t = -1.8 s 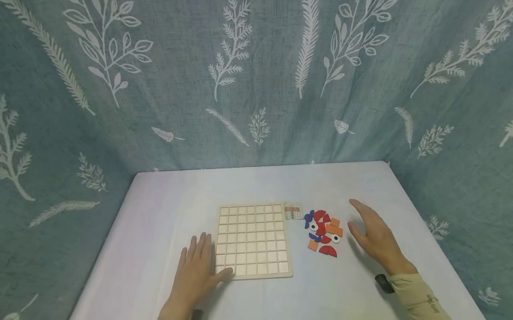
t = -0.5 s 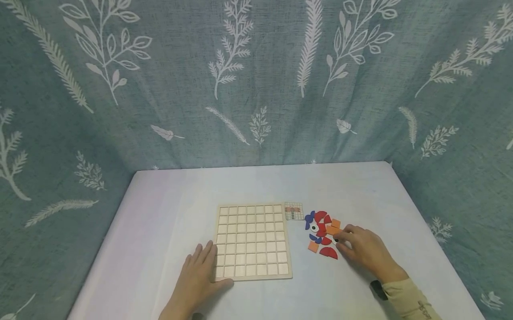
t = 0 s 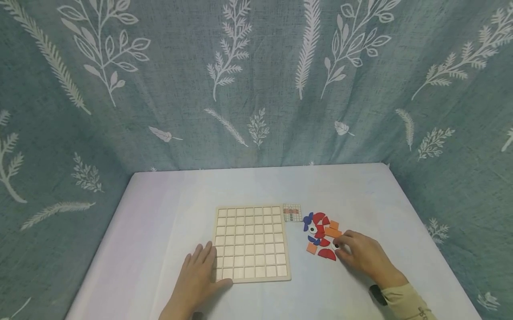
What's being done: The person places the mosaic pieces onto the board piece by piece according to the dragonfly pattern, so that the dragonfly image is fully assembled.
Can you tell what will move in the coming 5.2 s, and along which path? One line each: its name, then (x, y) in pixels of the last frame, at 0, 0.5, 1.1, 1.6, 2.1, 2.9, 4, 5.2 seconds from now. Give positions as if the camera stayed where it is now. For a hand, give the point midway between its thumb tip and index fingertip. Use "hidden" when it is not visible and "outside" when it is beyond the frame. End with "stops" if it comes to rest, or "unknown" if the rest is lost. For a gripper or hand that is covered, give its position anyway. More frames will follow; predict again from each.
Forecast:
white eye tile: (337, 244) (330, 237) (290, 228) (262, 219) (246, 215) (241, 220) stops
right hand: (328, 249) (321, 240) (283, 228) (255, 219) (237, 217) (232, 220) (231, 219) (296, 215)

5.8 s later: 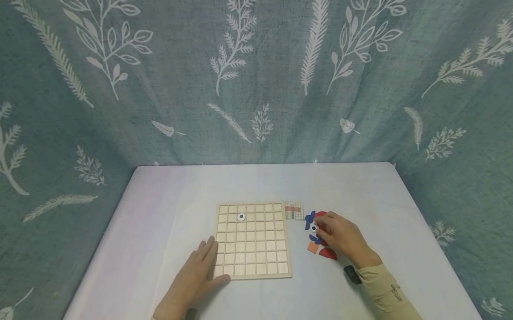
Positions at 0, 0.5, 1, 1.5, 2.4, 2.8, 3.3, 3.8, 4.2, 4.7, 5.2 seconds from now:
white eye tile: (313, 228) (314, 228) (314, 229) (310, 226) (295, 220) (281, 215) (263, 210) (252, 214) stops
right hand: (309, 227) (307, 229) (306, 230) (304, 227) (290, 220) (275, 215) (256, 209) (246, 211) stops

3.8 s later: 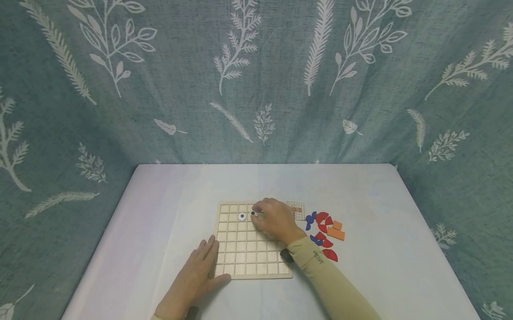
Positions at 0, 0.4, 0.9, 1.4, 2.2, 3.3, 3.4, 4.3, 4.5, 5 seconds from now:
red quarter-circle tile: (319, 219) (319, 219) (319, 219) (319, 219) hidden (319, 220) (319, 220) (317, 221) (315, 220) (296, 215)
right hand: (247, 211) (245, 212) (244, 214) (245, 214) (283, 209) (310, 220) (309, 221) (308, 221) (308, 220) (291, 216)

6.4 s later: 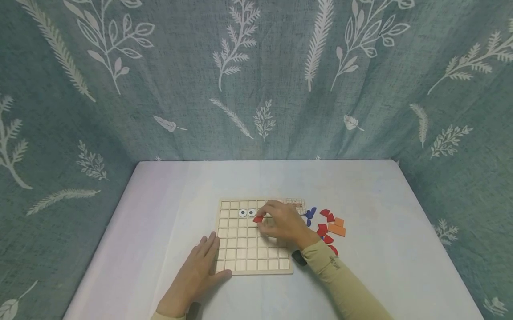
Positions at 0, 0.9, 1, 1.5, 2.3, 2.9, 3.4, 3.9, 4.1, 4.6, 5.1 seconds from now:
red quarter-circle tile: (258, 220) (243, 222) stops
right hand: (253, 220) (236, 221) (236, 221) (234, 223) (236, 223) (257, 217) (290, 211) (309, 210) stops

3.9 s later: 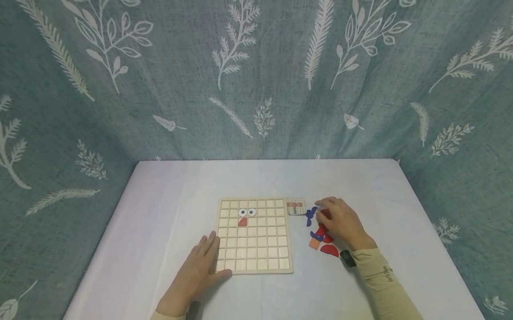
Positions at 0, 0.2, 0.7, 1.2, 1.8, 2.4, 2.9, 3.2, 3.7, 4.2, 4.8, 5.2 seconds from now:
red quarter-circle tile: (325, 213) (325, 213) hidden hidden (323, 212) (320, 214) (319, 213) (307, 210) (280, 214) (262, 220) (253, 219) (252, 221)
right hand: (309, 209) (309, 212) (307, 212) (308, 210) (312, 213) (311, 215) (309, 213) (297, 210) (272, 214) (254, 219) (245, 217) (244, 219)

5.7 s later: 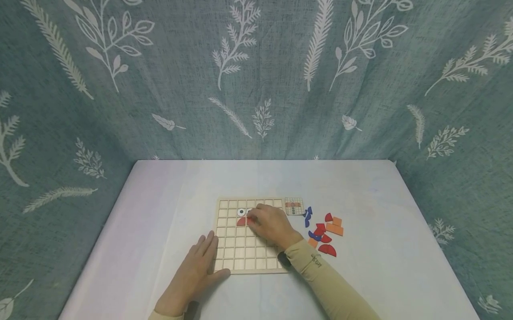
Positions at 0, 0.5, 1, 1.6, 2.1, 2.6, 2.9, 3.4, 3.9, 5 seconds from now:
red quarter-circle tile: (321, 227) (321, 227) (321, 227) (321, 227) (321, 227) (321, 227) (321, 227) (321, 227) (319, 226) (296, 220)
right hand: (241, 218) (240, 220) (240, 221) (255, 221) (280, 217) (307, 213) (312, 218) (314, 228) (312, 227) (288, 220)

